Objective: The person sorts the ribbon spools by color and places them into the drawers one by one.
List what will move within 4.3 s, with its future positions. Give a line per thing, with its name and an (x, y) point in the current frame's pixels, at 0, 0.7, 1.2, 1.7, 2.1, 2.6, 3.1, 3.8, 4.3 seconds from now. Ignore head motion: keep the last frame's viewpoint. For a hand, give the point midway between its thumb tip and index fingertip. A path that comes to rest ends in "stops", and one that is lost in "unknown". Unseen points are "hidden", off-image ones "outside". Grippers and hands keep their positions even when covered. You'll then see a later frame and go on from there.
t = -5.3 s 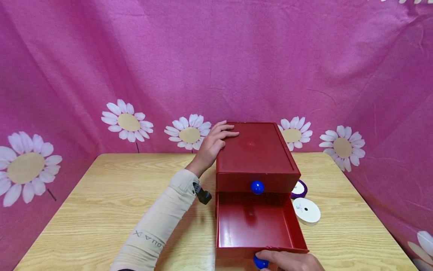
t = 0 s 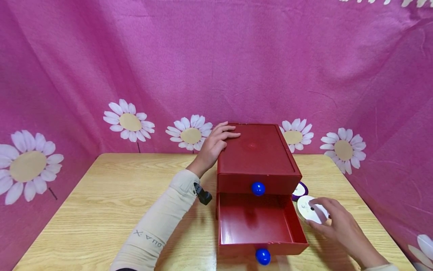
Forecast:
white spool of red ribbon: (312, 209) (316, 205) (297, 213) (281, 214) (274, 216) (262, 217) stops
right hand: (307, 209) (313, 210) (298, 220) (281, 220) (274, 221) (262, 221) (261, 225) (261, 223) (262, 218)

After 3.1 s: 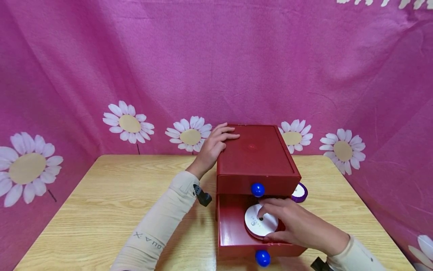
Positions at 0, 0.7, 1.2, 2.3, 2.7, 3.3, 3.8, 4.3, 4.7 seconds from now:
red drawer with blue knob: (261, 251) (261, 251) (261, 251) (261, 251) (261, 251) (261, 250) (261, 249) (258, 244) (258, 241)
right hand: (261, 225) (260, 224) (262, 219) (274, 244) (272, 266) outside (262, 268) (259, 256) (258, 251)

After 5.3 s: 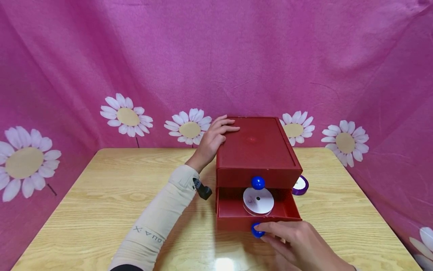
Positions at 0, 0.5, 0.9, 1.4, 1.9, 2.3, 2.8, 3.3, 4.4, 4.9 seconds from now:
red drawer with blue knob: (258, 224) (256, 213) (255, 206) (254, 201) (253, 197) stops
right hand: (260, 234) (258, 222) (257, 214) (256, 207) (255, 204) (255, 202) (255, 202) (256, 209) (251, 212) (250, 212)

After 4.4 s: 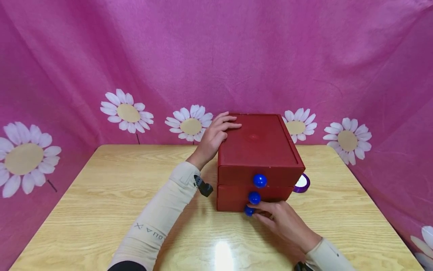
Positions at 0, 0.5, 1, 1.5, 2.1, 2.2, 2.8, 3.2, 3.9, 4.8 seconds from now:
red drawer with blue knob: (252, 206) (252, 206) (252, 209) (252, 219) (253, 230) (254, 232) (254, 236) (255, 240) (255, 249) (256, 249)
right hand: (252, 209) (251, 210) (252, 214) (253, 224) (253, 236) (253, 238) (254, 241) (254, 247) (254, 258) (275, 236)

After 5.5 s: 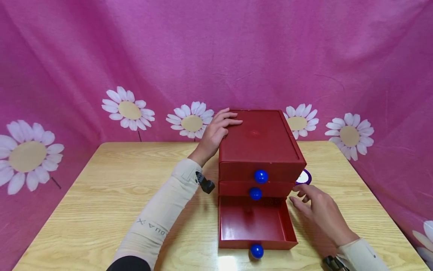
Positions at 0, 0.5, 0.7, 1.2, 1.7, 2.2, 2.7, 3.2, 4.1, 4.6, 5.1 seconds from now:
purple ribbon spool: (302, 178) (302, 178) (302, 178) (302, 178) (301, 178) (301, 178) (304, 185) (306, 201) (290, 214) (269, 213) (260, 214)
right hand: (291, 192) (295, 182) (296, 179) (293, 172) (292, 172) (292, 172) (299, 182) (304, 198) (287, 217) (268, 217) (260, 218)

